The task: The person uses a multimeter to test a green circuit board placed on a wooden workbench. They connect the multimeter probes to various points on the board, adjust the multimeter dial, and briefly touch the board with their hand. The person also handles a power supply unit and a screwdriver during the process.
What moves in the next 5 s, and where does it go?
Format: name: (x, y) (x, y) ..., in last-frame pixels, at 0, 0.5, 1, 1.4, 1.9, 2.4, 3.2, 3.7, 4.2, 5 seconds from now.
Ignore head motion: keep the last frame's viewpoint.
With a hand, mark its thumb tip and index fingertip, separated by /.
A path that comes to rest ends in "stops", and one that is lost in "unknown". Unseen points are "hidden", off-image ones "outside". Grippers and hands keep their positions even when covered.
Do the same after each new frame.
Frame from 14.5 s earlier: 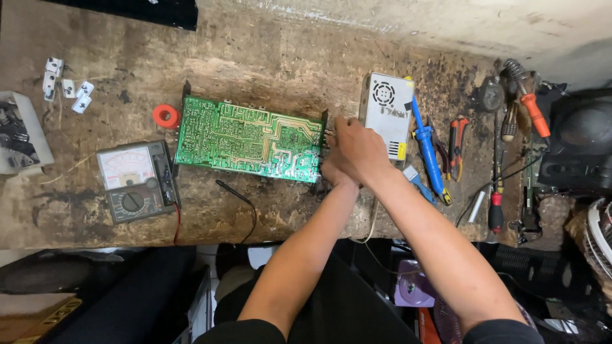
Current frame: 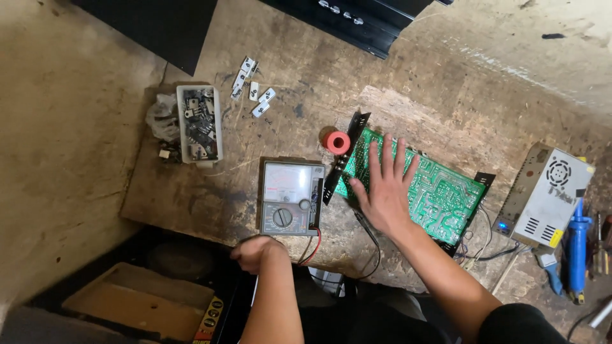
grey analog multimeter: (291, 198) (291, 198) (291, 198) (291, 198) (295, 200) (302, 208) (315, 263) (315, 263) (303, 226) (303, 225)
red multimeter probe: hidden hidden hidden (357, 313) outside outside outside (425, 334) (434, 326) (434, 327)
black multimeter probe: (363, 223) (363, 223) (363, 223) (363, 223) hidden hidden (392, 240) (383, 253) (393, 254) (389, 252)

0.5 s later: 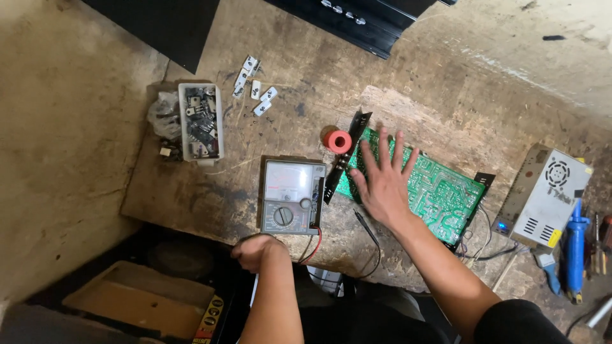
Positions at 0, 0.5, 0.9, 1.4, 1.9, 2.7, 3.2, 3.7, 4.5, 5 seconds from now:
grey analog multimeter: (292, 197) (292, 197) (292, 197) (295, 200) (302, 207) (316, 262) (316, 262) (304, 226) (304, 225) (299, 217)
red multimeter probe: hidden hidden (358, 313) outside outside (449, 343) (425, 334) (435, 326) (435, 326) (427, 331)
black multimeter probe: (363, 223) (363, 223) (363, 223) hidden hidden (391, 240) (382, 253) (392, 254) (388, 253) (384, 255)

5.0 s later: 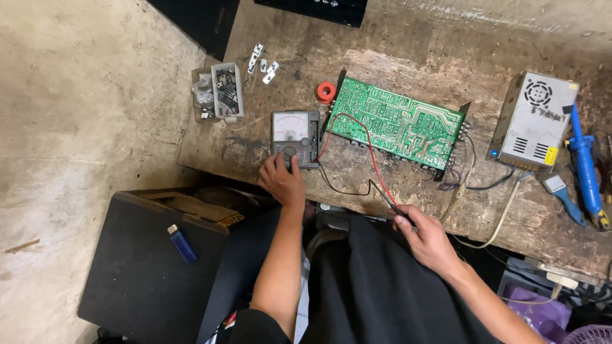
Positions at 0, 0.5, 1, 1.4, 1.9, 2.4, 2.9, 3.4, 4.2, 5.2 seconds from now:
red multimeter probe: (393, 203) (399, 180) (250, 247) (341, 154) (394, 150) (401, 151) (403, 153) (400, 157) stops
black multimeter probe: (399, 212) (401, 196) (477, 205) (459, 187) (436, 157) (431, 152) (428, 154) (427, 153) (425, 151) (417, 151)
left hand: (295, 157)/(282, 155) (401, 229)/(392, 214) (255, 241)/(259, 228) (344, 156)/(344, 137) (407, 148)/(407, 141) (410, 150)/(411, 142) (410, 152)/(412, 142) (408, 153)/(411, 143) stops
right hand: (398, 218)/(391, 212) (403, 201)/(396, 194) (469, 205)/(470, 197) (453, 185)/(452, 177) (429, 155)/(430, 152) (424, 150)/(425, 147) (421, 153)/(423, 150) (423, 154)/(425, 150) (421, 154)/(422, 149) (415, 157)/(416, 151)

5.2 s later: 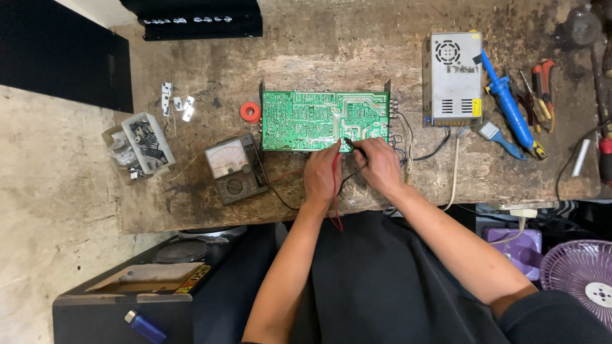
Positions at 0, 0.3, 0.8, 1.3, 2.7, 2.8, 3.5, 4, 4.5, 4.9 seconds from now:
red multimeter probe: (336, 161) (336, 160) (335, 160) (335, 159) (336, 154) (343, 143) (371, 124) (369, 124) (374, 132) (371, 132)
black multimeter probe: (355, 146) (354, 146) (354, 147) (398, 158) (392, 160) (391, 161) (395, 152) (395, 152) (391, 156) (389, 158)
left hand: (342, 155)/(341, 145) (341, 155)/(341, 145) (342, 155)/(341, 145) (342, 155)/(341, 145) (344, 149)/(343, 141) (353, 141)/(353, 132) (379, 122)/(380, 116) (377, 123)/(377, 117) (379, 123)/(377, 120) (376, 129)/(374, 122)
right hand: (355, 153)/(353, 147) (355, 154)/(354, 148) (355, 154)/(354, 148) (394, 160)/(391, 152) (390, 164)/(389, 155) (391, 163)/(390, 156) (393, 161)/(391, 155) (393, 160)/(391, 155) (389, 164)/(388, 157) (389, 163)/(388, 157)

